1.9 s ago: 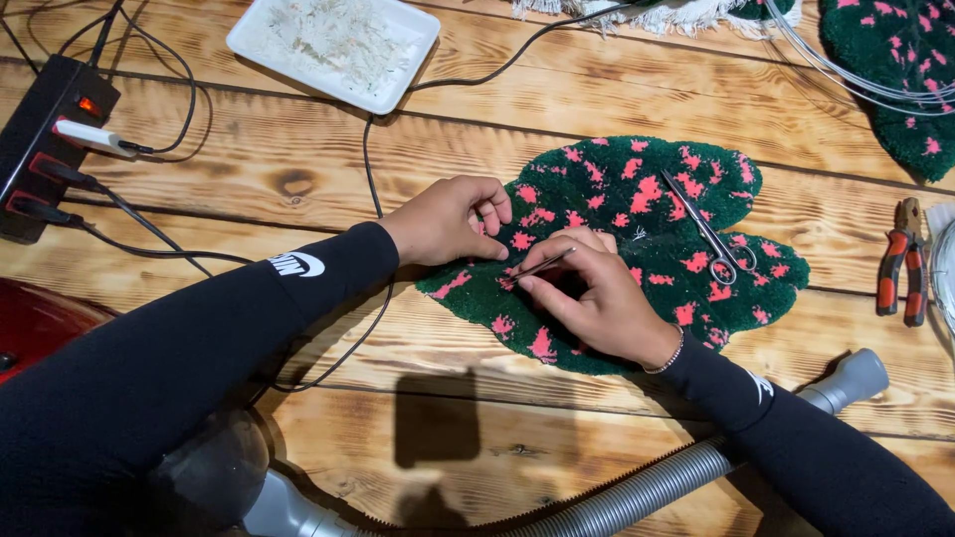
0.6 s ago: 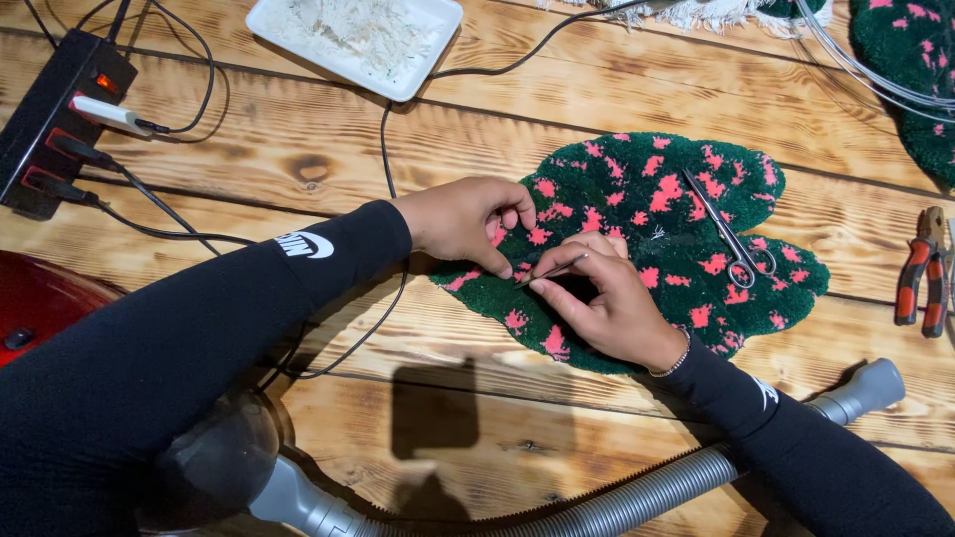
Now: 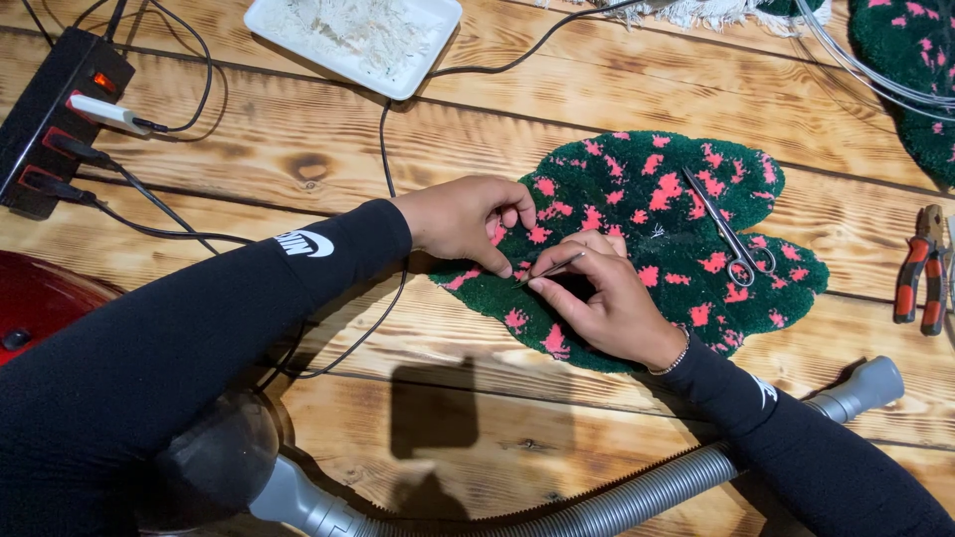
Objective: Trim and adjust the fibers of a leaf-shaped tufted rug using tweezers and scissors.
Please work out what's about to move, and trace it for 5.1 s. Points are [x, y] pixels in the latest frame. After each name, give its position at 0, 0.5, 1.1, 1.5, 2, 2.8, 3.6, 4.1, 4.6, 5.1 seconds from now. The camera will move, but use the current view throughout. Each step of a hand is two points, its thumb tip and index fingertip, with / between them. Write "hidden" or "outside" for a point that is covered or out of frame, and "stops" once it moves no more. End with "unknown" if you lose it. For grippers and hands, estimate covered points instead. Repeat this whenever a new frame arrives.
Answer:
metal tweezers: [552, 270] [554, 266] [564, 261] [536, 289] [709, 221] [589, 238] [477, 239] [472, 211] [458, 210] [426, 224]
long steel scissors: [725, 230] [725, 230] [725, 230] [725, 230] [725, 230] [725, 230] [728, 233] [641, 256] [607, 250] [595, 256]
left hand: [505, 281]/[523, 231] [504, 281]/[523, 231] [502, 279]/[522, 234] [498, 276]/[523, 238] [516, 285]/[522, 239] [598, 239]/[603, 240] [478, 259]/[474, 250] [473, 230]/[489, 205] [464, 234]/[453, 221] [432, 244]/[430, 237]
right hand: [534, 292]/[537, 274] [541, 284]/[544, 270] [548, 280]/[550, 267] [522, 297]/[525, 279] [687, 231]/[672, 229] [626, 265]/[620, 237] [735, 275]/[746, 251] [653, 304]/[663, 286] [621, 296]/[635, 282] [614, 308]/[620, 302]

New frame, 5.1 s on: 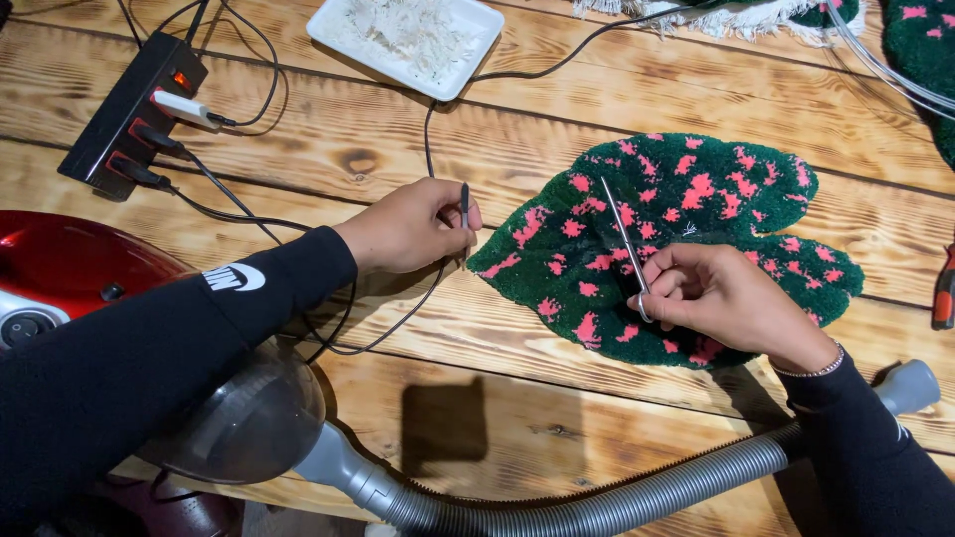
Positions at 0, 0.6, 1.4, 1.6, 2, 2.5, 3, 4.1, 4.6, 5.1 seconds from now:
metal tweezers: [464, 219] [535, 233] [503, 243] [503, 233] [505, 234] [505, 235] [536, 243] [532, 240] stops
long steel scissors: [628, 246] [631, 240] [617, 266] [616, 266] [616, 269] [616, 270] [618, 269] [616, 266] [615, 267] [607, 305]
left hand: [470, 238]/[468, 232] [534, 249]/[537, 243] [505, 260]/[506, 250] [505, 253]/[507, 243] [507, 255]/[507, 245] [509, 256]/[509, 246] [538, 264]/[541, 253] [535, 262]/[536, 253] stops
right hand: [645, 303]/[650, 299] [640, 301]/[644, 291] [630, 314]/[636, 309] [634, 311]/[637, 310] [632, 315]/[636, 313] [629, 319]/[638, 316] [627, 321]/[637, 318] [625, 321]/[635, 316] [624, 323]/[635, 317] [645, 356]/[641, 349]

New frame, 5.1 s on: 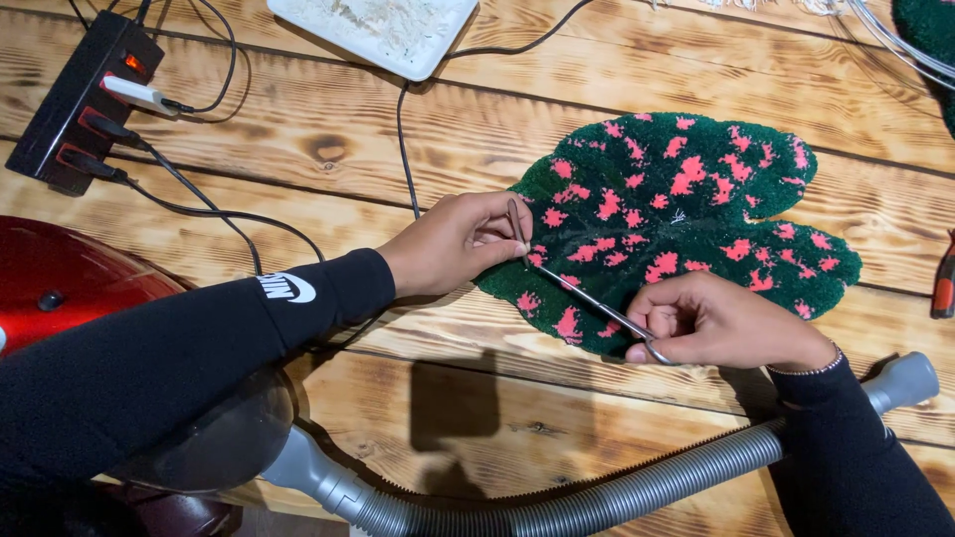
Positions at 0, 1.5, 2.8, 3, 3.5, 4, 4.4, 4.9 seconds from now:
right hand: [642, 353]/[638, 345] [632, 345]/[635, 346] [628, 351]/[613, 348] stops

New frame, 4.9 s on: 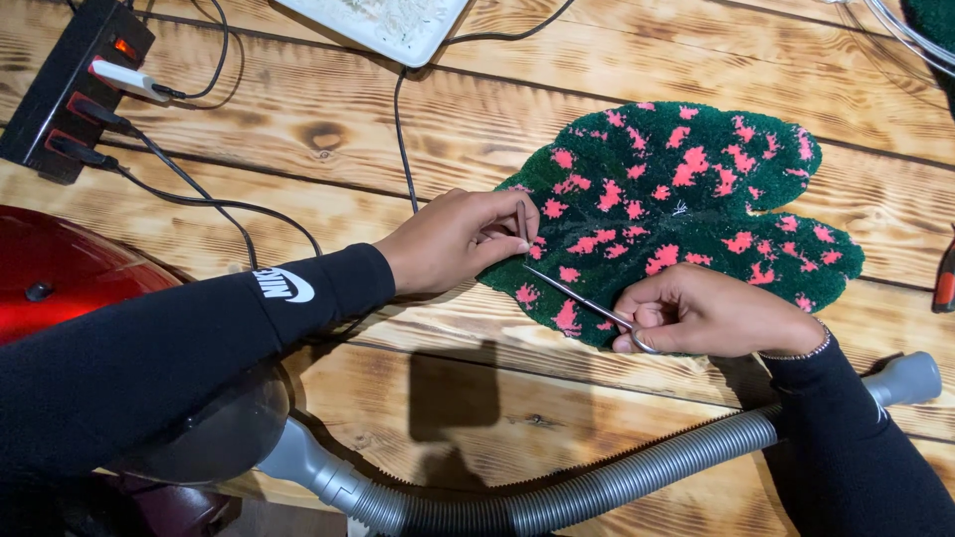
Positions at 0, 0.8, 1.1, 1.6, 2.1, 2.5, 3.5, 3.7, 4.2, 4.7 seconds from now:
right hand: [631, 345]/[620, 345] [632, 337]/[628, 337] [627, 338]/[625, 338] [619, 350]/[635, 339] [607, 354]/[622, 340] stops

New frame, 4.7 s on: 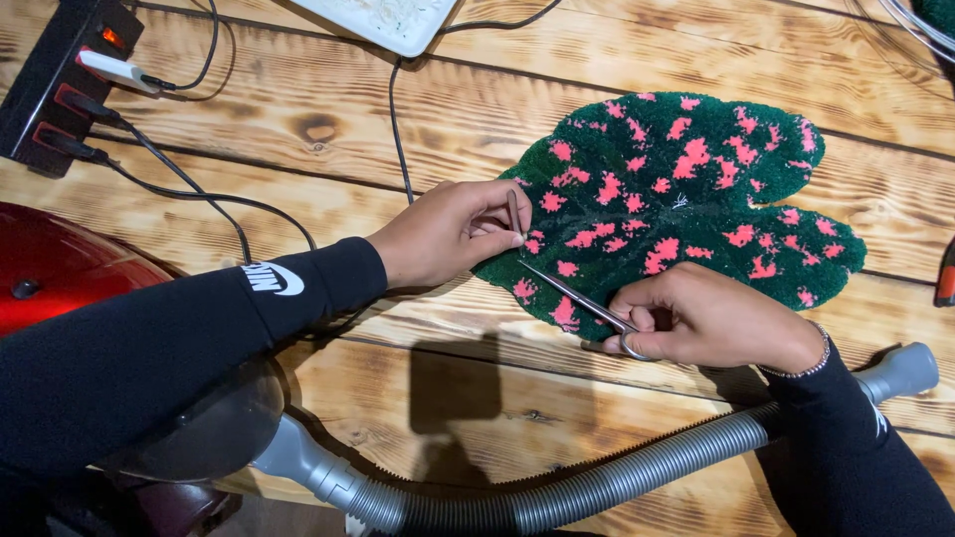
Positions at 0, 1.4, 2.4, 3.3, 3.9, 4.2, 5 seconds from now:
metal tweezers: [515, 218] [511, 215] [509, 213] [508, 212] [507, 212] [506, 209] [577, 182]
long steel scissors: [583, 301] [584, 298] [578, 302] [577, 302] [576, 301] [574, 303] [650, 301]
left hand: [520, 243]/[517, 234] [517, 238]/[515, 231] [516, 239]/[513, 231] [516, 238]/[513, 229] [514, 236]/[514, 228] [514, 236]/[511, 227] [592, 200]/[588, 188]
right hand: [613, 352]/[616, 340] [610, 354]/[620, 341] [606, 354]/[637, 346] [606, 352]/[641, 342] [595, 351]/[603, 337] [603, 355]/[613, 341] [678, 361]/[693, 359]

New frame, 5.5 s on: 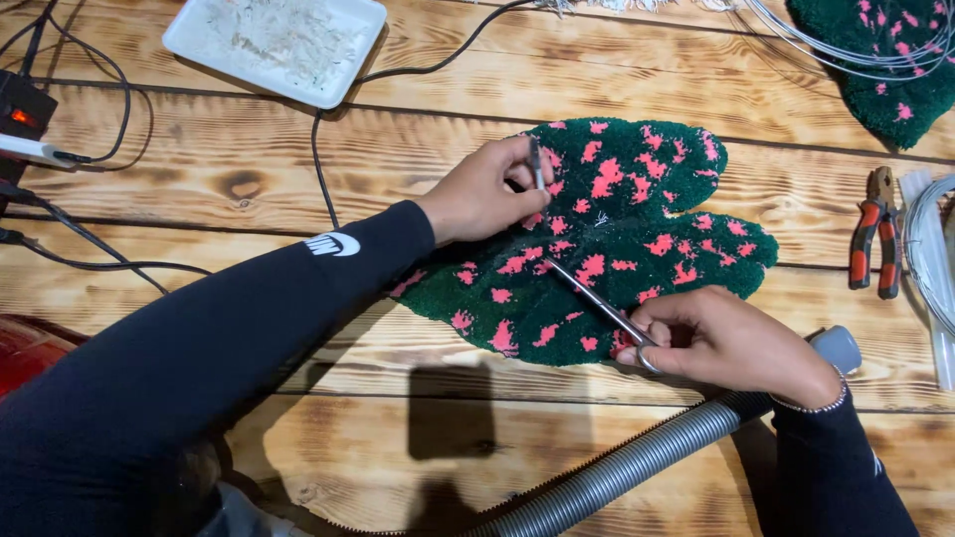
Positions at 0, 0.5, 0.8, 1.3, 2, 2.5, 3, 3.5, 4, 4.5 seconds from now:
metal tweezers: [537, 172] [457, 264] [434, 241] [388, 238] [328, 294] [432, 234] [471, 284] stops
long steel scissors: [601, 306] [588, 302] [591, 301] [586, 284] [543, 301] [511, 315] [492, 319] [498, 324] [491, 349] [487, 352]
left hand: [547, 198]/[544, 185] [454, 276]/[466, 276] [447, 258]/[453, 252] [414, 244]/[420, 239] [358, 290]/[354, 285] [460, 224]/[454, 211] [425, 265]/[392, 274] [425, 266]/[421, 278] [422, 263]/[417, 255] [424, 262]/[421, 255]
right hand: [631, 360]/[633, 356] [608, 349]/[627, 347] [605, 352]/[625, 347] [605, 335]/[624, 334] [571, 351]/[589, 346] [532, 373]/[544, 356] [522, 376]/[529, 366] [532, 380]/[537, 378] [524, 394]/[552, 412] [515, 400]/[543, 422]

